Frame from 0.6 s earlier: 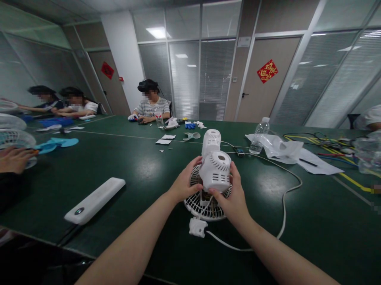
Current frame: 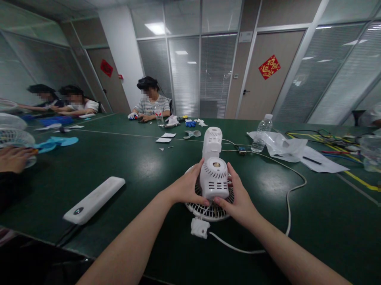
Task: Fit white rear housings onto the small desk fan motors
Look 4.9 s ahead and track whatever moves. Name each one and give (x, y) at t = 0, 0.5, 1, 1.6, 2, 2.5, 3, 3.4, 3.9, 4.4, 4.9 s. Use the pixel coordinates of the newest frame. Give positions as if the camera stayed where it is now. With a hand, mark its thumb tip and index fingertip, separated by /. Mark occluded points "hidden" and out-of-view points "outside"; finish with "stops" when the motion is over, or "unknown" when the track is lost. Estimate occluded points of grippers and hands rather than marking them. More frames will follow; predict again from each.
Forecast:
left hand: (206, 204)/(204, 158) (205, 201)/(208, 160) (206, 202)/(209, 161) (206, 198)/(209, 163) (206, 197)/(208, 162) (204, 200)/(208, 166) stops
right hand: (215, 197)/(229, 164) (217, 198)/(227, 161) (218, 197)/(227, 161) (219, 195)/(228, 161) (218, 194)/(229, 161) (219, 198)/(227, 162) (222, 200)/(226, 163) (222, 200)/(226, 164) stops

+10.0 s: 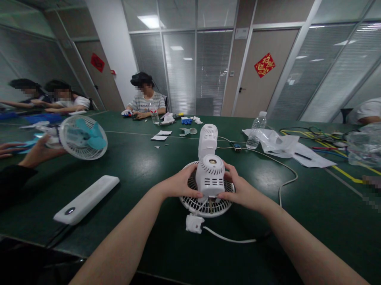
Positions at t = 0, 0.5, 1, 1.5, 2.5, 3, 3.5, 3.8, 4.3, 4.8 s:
right hand: (218, 196)/(222, 161) (218, 195)/(222, 160) (218, 195)/(222, 159) (219, 195)/(222, 159) (220, 194)/(222, 160) (219, 196)/(222, 160) (218, 195)/(216, 165) (218, 195)/(216, 167) (219, 195)/(218, 176) (220, 197)/(218, 177)

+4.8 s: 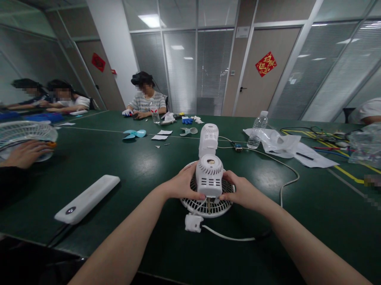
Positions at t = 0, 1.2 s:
left hand: (202, 198)/(203, 161) (189, 160)/(190, 159)
right hand: (220, 197)/(218, 177) (213, 207)/(222, 163)

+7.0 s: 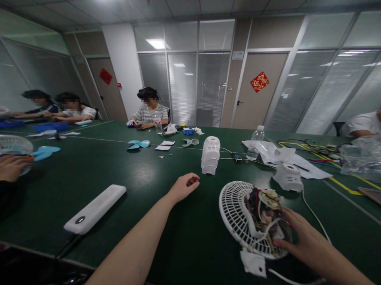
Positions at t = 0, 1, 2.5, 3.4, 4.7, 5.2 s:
white vented rear motor housing: (211, 149) (211, 149) (218, 183) stops
desk fan motor with white round grille: (255, 217) (214, 199) stops
left hand: (198, 183)/(200, 179) (201, 184)/(202, 174) (201, 181)/(202, 173) (211, 204)/(209, 169) (212, 200)/(211, 172) (212, 203)/(211, 173)
right hand: (277, 233)/(274, 208) (211, 158)/(221, 139) (215, 200)/(232, 171) (221, 204)/(232, 173) (227, 201)/(232, 171) (227, 204)/(231, 172)

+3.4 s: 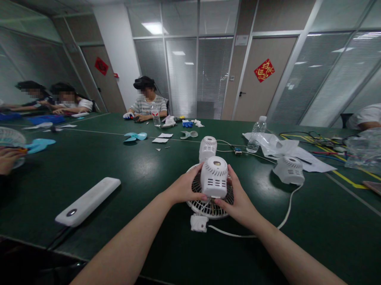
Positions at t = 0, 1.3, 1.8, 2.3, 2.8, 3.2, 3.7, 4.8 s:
right hand: (216, 198)/(229, 165) (223, 195)/(230, 164) (223, 198)/(229, 165) (224, 200)/(228, 165) (224, 197)/(229, 163) stops

